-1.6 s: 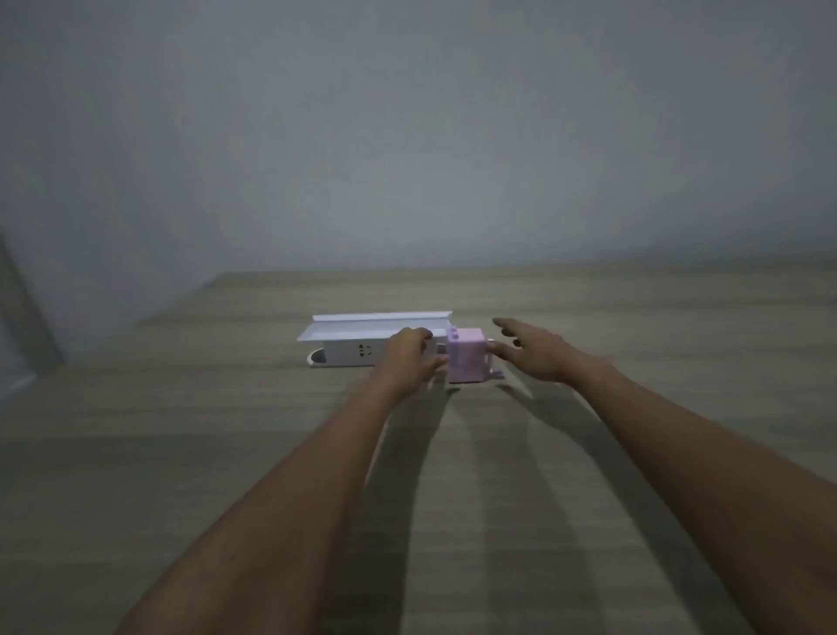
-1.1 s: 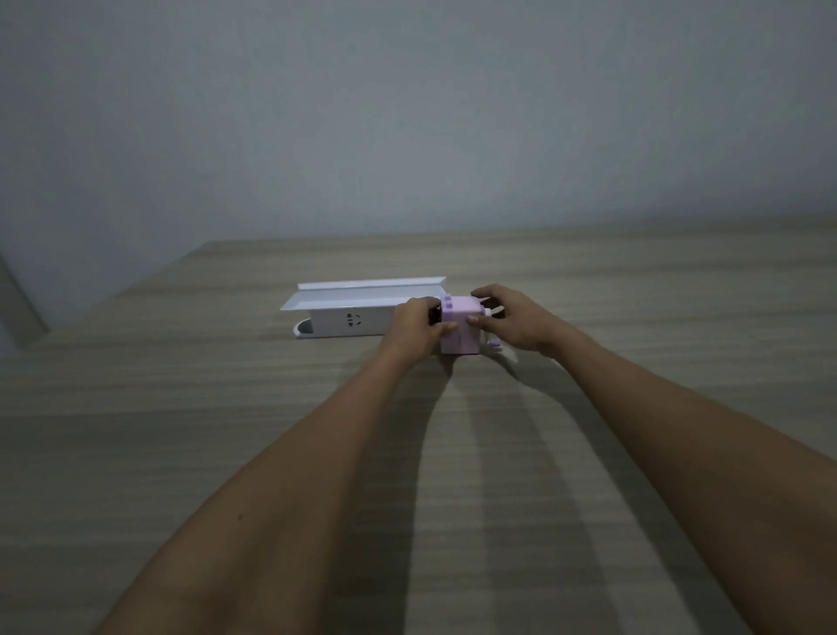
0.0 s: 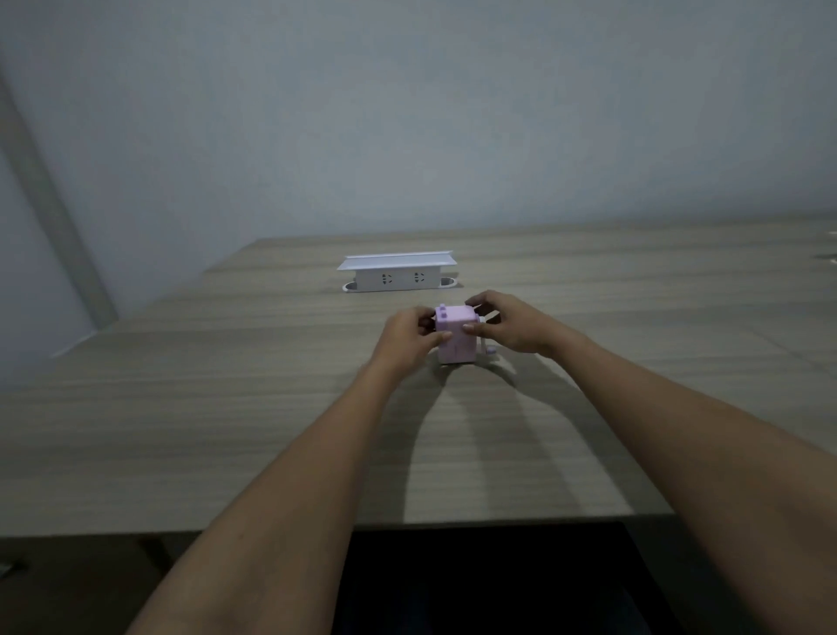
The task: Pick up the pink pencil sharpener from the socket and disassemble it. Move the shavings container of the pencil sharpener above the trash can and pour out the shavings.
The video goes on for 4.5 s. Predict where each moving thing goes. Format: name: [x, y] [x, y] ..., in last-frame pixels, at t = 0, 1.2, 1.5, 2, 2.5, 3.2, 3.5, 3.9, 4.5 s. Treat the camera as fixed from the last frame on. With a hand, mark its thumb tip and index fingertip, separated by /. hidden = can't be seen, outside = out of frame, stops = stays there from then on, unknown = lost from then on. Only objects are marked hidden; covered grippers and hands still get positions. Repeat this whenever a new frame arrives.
pink shavings container: hidden [408, 349] [414, 326] [571, 297] outside outside outside outside outside
left hand: [447, 337]/[441, 319] [397, 363]/[383, 331] [401, 344]/[386, 311] [555, 315]/[535, 277] outside outside outside outside outside
right hand: [466, 329]/[469, 308] [468, 355]/[477, 322] [470, 333]/[482, 300] [589, 313]/[582, 289] outside outside outside outside outside

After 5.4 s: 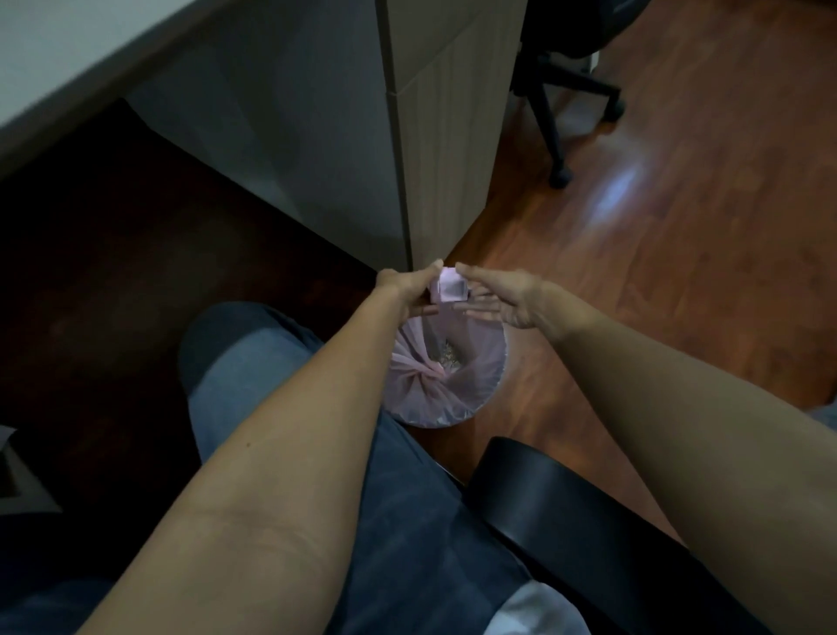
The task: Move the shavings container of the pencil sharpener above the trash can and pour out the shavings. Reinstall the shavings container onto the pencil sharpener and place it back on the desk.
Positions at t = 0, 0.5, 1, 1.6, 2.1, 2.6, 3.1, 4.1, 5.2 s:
pink shavings container: [450, 285] [446, 279] [435, 215] outside hidden hidden hidden outside hidden
left hand: [448, 269]/[427, 285] [439, 286]/[427, 282] [423, 246]/[417, 210] outside unknown
right hand: [453, 274]/[459, 288] [458, 294]/[451, 285] [454, 250]/[453, 211] outside outside unknown

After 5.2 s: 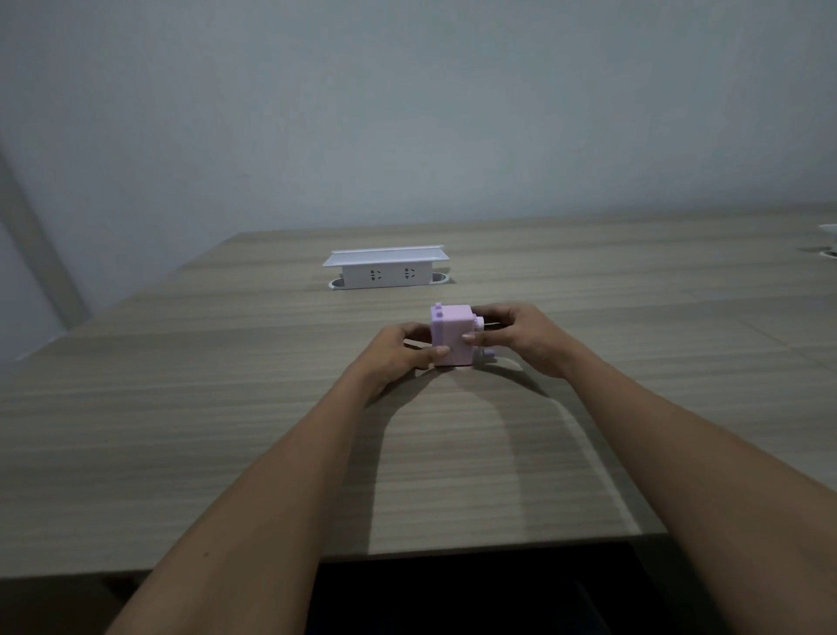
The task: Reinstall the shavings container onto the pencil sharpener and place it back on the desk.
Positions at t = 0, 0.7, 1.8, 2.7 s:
pink pencil sharpener: [454, 334] [461, 276] stops
left hand: [448, 353]/[446, 334] [456, 289]/[452, 279] [420, 301]/[400, 284] [413, 343]/[390, 331]
right hand: [471, 345]/[463, 317] [474, 281]/[469, 260] [478, 290]/[493, 270] [479, 337]/[486, 325]

